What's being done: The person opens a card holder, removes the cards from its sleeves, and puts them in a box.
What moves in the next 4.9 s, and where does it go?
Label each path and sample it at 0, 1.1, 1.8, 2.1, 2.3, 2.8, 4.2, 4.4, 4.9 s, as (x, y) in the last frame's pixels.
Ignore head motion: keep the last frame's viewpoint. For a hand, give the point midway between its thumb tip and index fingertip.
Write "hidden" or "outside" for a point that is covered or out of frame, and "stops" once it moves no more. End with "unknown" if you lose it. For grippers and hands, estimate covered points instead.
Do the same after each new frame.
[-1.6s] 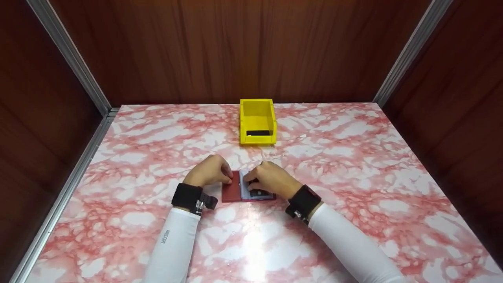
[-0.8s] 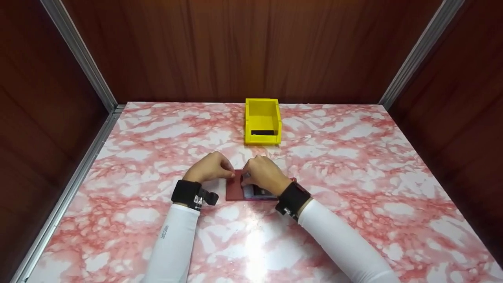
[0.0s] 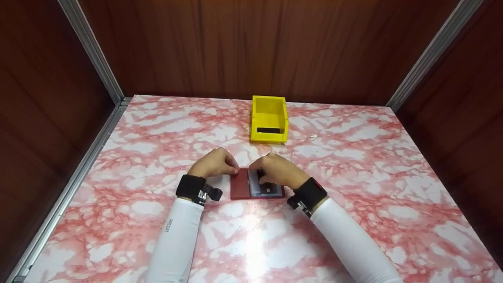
left hand: (241, 169) (243, 159) (254, 178) (253, 176) (254, 176) (256, 177) stops
right hand: (255, 175) (247, 175) (273, 178) stops

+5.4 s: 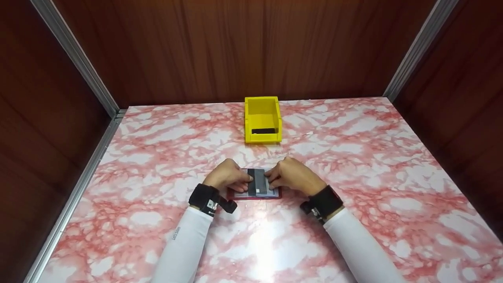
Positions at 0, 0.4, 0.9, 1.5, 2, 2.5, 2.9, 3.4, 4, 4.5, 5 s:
black chip card: (259, 182) (258, 181) (257, 182) (254, 182) (251, 181) (250, 181) (249, 180) (247, 179) (245, 177) (244, 176) (239, 141)
left hand: (253, 178) (254, 178) (254, 178) (252, 178) (250, 177) (250, 176) (250, 176) (248, 175) (247, 174) (246, 171) (242, 134)

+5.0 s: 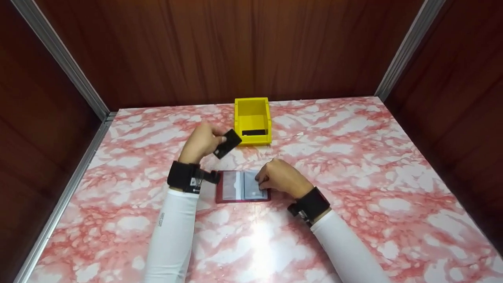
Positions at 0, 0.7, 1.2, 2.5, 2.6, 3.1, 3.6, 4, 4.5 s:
black chip card: (227, 144) (247, 120) (254, 128) stops
left hand: (230, 136) (252, 109) (256, 117) (253, 125) (247, 128) (234, 179) (233, 183) (238, 182) (238, 182)

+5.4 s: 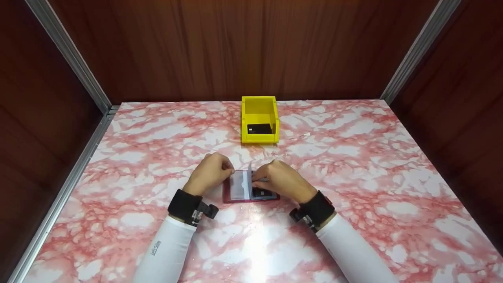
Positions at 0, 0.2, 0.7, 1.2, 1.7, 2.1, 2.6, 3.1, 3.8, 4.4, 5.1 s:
left hand: (237, 169) (235, 166) (236, 170) (250, 174) (255, 181) stops
right hand: (255, 182) (250, 191) (250, 196) (272, 175) (272, 181) (272, 182) stops

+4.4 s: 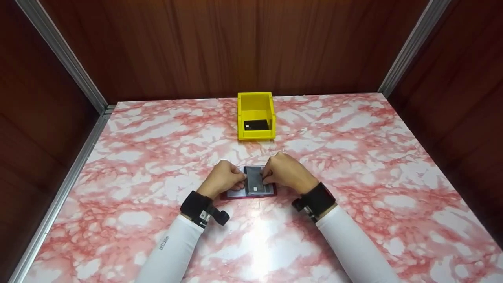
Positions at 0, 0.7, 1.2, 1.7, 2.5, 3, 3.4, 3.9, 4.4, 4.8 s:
black chip card: (256, 180) (254, 180) (253, 180) (252, 180) (249, 180) (248, 179) (246, 179) (244, 178) (242, 177) (241, 174)
left hand: (249, 177) (248, 176) (249, 173) (249, 174) (247, 173) (247, 174) (245, 172) (244, 171) (244, 170) (241, 167)

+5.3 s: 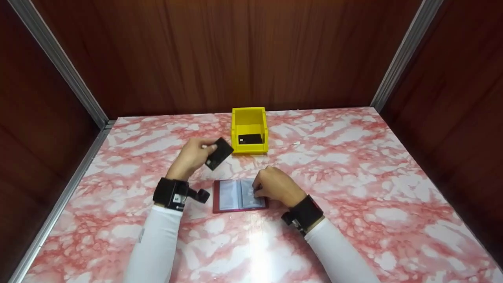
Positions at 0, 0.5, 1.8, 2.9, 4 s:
black chip card: (219, 153) (237, 121) (255, 139) (249, 140) (249, 140)
left hand: (223, 141) (242, 110) (260, 132) (239, 140) (233, 187)

